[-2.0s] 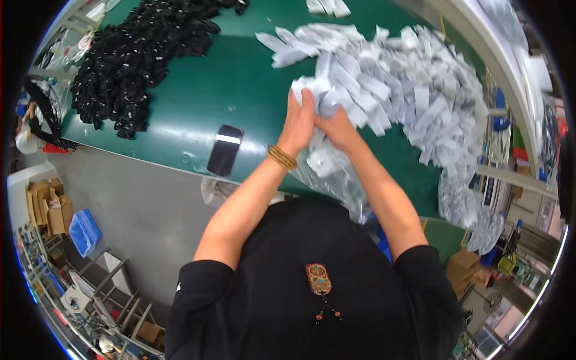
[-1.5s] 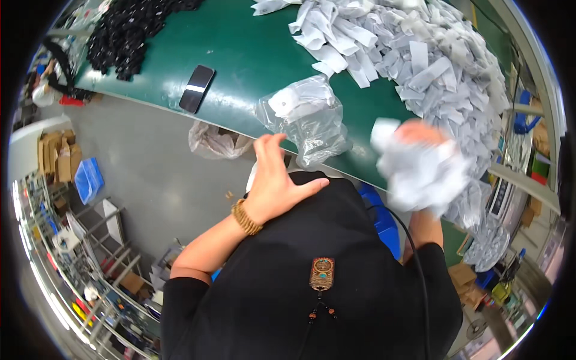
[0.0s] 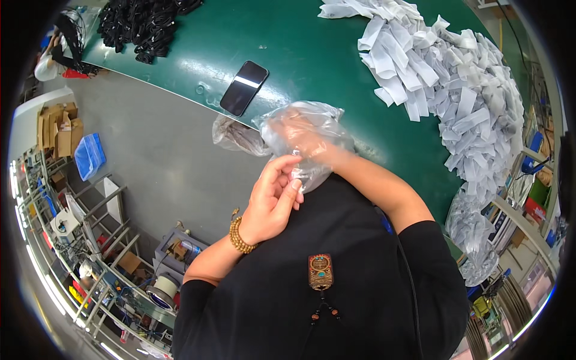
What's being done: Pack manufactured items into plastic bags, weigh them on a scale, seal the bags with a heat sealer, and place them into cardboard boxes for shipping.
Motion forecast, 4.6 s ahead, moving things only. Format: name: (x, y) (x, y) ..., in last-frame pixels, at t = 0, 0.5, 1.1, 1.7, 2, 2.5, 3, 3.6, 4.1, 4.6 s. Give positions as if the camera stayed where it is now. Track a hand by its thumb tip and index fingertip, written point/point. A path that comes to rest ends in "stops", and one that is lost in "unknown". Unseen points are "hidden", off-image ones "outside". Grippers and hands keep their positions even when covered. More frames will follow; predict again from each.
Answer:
clear plastic bag: (301, 139) (315, 125) (316, 142) (316, 142) (316, 142) (341, 127) (316, 96) (322, 108) (335, 116) (335, 116)
bunch of white packets: hidden hidden (383, 42) (385, 58) (389, 55) (425, 48) (324, 112) hidden hidden hidden
bunch of white packets: hidden hidden hidden hidden hidden hidden hidden hidden (381, 72) (357, 77)
left hand: (298, 184)/(299, 160) (265, 130)/(272, 107) (374, 23)/(360, 18) (369, 44)/(354, 37) (392, 72)/(381, 47) (450, 72)/(461, 43) (302, 112)/(324, 98) (325, 137)/(349, 103) (367, 69)/(387, 50) (333, 73)/(346, 65)
right hand: (281, 138)/(268, 122) (340, 172)/(325, 145) (404, 45)/(411, 39) (399, 73)/(408, 68) (377, 75)/(395, 57) (348, 181)/(352, 156) (328, 165)/(332, 166) (349, 158)/(349, 151) (391, 89)/(399, 83) (368, 80)/(381, 76)

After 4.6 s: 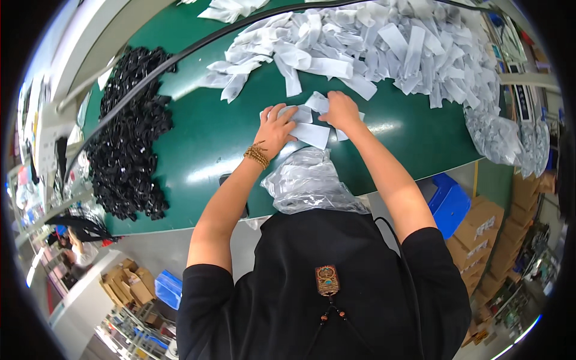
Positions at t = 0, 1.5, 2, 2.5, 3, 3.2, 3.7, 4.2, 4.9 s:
clear plastic bag: (308, 184) (308, 184) (308, 184) (302, 186) (297, 175) (289, 176) (291, 188) stops
bunch of white packets: (312, 121) (347, 127) (396, 177) (310, 234) hidden hidden hidden hidden hidden
left hand: (293, 137)/(295, 124) (342, 140)/(327, 98) (291, 190)/(273, 174) (290, 204)/(290, 194) (272, 193)/(288, 190) (252, 191)/(270, 186) (254, 187)/(267, 178) (245, 192)/(236, 155) (253, 114)/(243, 91)
right hand: (323, 113)/(329, 98) (336, 127)/(336, 110) (380, 172)/(388, 148) (306, 239)/(300, 221) (291, 193)/(281, 171) (286, 187)/(273, 167) (299, 198)/(294, 185) (307, 167)/(300, 157) (305, 83)/(307, 68)

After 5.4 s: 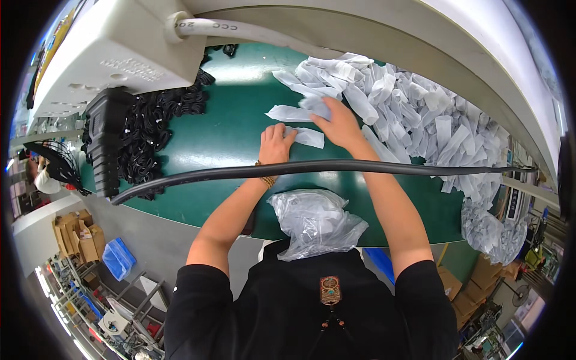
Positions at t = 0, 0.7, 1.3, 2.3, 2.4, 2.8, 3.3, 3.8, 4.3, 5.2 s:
clear plastic bag: (315, 221) (315, 221) (315, 221) (315, 221) (315, 221) (322, 223) (317, 213) (316, 207) (319, 224) (319, 224)
bunch of white packets: (301, 121) (298, 135) (300, 157) (314, 140) (306, 150) (283, 181) (323, 222) hidden hidden hidden
bunch of white packets: hidden hidden hidden hidden hidden hidden hidden hidden (370, 135) (325, 122)
left hand: (294, 146)/(295, 129) (298, 80)/(276, 73) (292, 156)/(300, 159) (329, 141)/(327, 129) (323, 141)/(326, 133) (298, 225)/(323, 161) (306, 225)/(328, 210) (324, 230)/(339, 201) (302, 96)/(308, 76) (300, 131)/(302, 94)
right hand: (315, 120)/(324, 101) (301, 152)/(304, 125) (307, 136)/(303, 124) (324, 156)/(331, 124) (318, 167)/(322, 130) (351, 262)/(344, 245) (340, 268)/(342, 268) (340, 260)/(340, 253) (359, 149)/(378, 135) (335, 133)/(350, 120)

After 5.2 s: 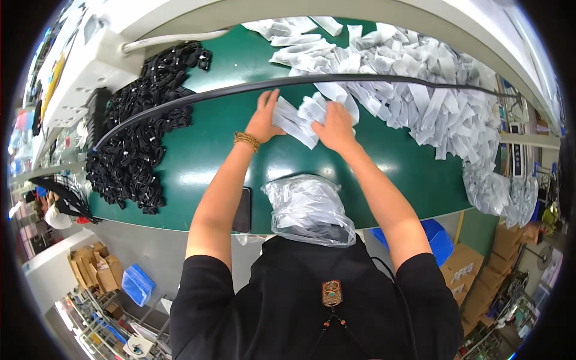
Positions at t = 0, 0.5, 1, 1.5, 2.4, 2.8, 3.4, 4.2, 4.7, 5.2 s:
bunch of white packets: (304, 117) (292, 125) (323, 234) hidden hidden hidden hidden hidden hidden hidden
bunch of white packets: hidden hidden hidden hidden (333, 83) (327, 103) (340, 125) (304, 152) (299, 123) (350, 172)
left hand: (283, 130)/(278, 95) (281, 146)/(274, 120) (287, 218)/(288, 210) (274, 210)/(280, 207) (257, 213)/(258, 184) (289, 71)/(290, 60) (317, 75)/(310, 56) (290, 163)/(299, 132) (292, 144)/(290, 126) (339, 214)/(326, 159)
right hand: (315, 125)/(328, 111) (298, 139)/(301, 119) (337, 251)/(324, 202) (296, 208)/(288, 190) (330, 112)/(329, 99) (322, 110)/(317, 102) (352, 145)/(353, 133) (301, 126)/(295, 129) (361, 168)/(361, 156) (323, 214)/(321, 171)

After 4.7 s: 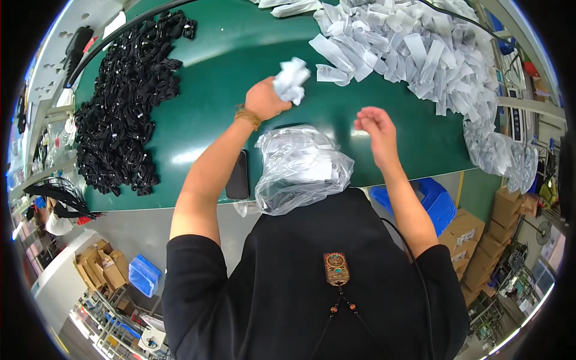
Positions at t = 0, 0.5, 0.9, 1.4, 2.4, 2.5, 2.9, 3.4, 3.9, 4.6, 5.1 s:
clear plastic bag: (301, 169) (301, 169) (301, 169) (303, 163) (313, 179) (318, 175) (317, 165) stops
bunch of white packets: (291, 81) (351, 115) (384, 146) (311, 168) hidden hidden hidden hidden hidden hidden hidden
bunch of white packets: hidden hidden hidden hidden hidden hidden hidden hidden hidden (308, 71) (296, 69)
left hand: (285, 103)/(281, 85) (344, 164)/(323, 105) (345, 195)/(315, 143) (316, 226)/(314, 226) (271, 194)/(269, 184) (270, 181)/(270, 171) (252, 65)/(239, 72) (229, 63)/(228, 59) (239, 84)/(235, 87) (252, 46)/(242, 40) (295, 68)/(291, 67)
right hand: (360, 120)/(359, 108) (327, 163)/(319, 117) (372, 175)/(359, 122) (325, 188)/(318, 151) (368, 189)/(367, 176) (360, 174)/(358, 161) (289, 76)/(284, 65) (288, 78)/(280, 67) (284, 36)/(284, 26) (308, 51)/(310, 43) (303, 63)/(296, 63)

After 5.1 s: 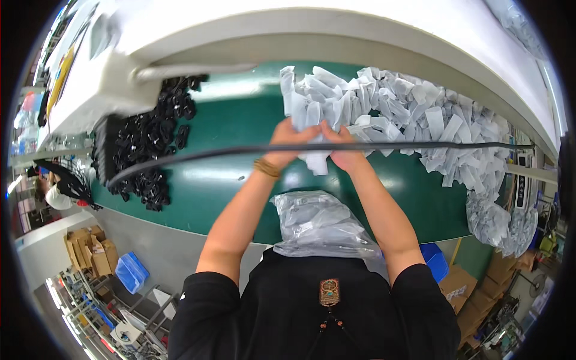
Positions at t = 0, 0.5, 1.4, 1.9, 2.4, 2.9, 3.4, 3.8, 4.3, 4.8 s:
bunch of white packets: (317, 126) (350, 152) (319, 225) hidden hidden hidden hidden hidden hidden hidden
bunch of white packets: hidden hidden hidden hidden hidden (343, 139) (368, 178) (364, 168) (370, 165) (360, 162)
bunch of white packets: hidden hidden hidden hidden hidden (325, 110) (318, 110) (313, 116) (321, 103) (317, 117)
left hand: (316, 127)/(312, 123) (339, 169)/(334, 135) (305, 271)/(306, 268) (294, 259)/(309, 251) (266, 258)/(262, 259) (333, 114)/(323, 105) (327, 125)/(312, 93) (312, 128)/(307, 108) (323, 108)/(323, 95) (325, 119)/(306, 106)
right hand: (324, 122)/(318, 118) (349, 162)/(340, 140) (333, 234)/(319, 213) (329, 249)/(315, 217) (371, 270)/(374, 263) (352, 150)/(353, 135) (376, 183)/(386, 166) (359, 181)/(382, 162) (364, 178)/(386, 164) (358, 175)/(375, 161)

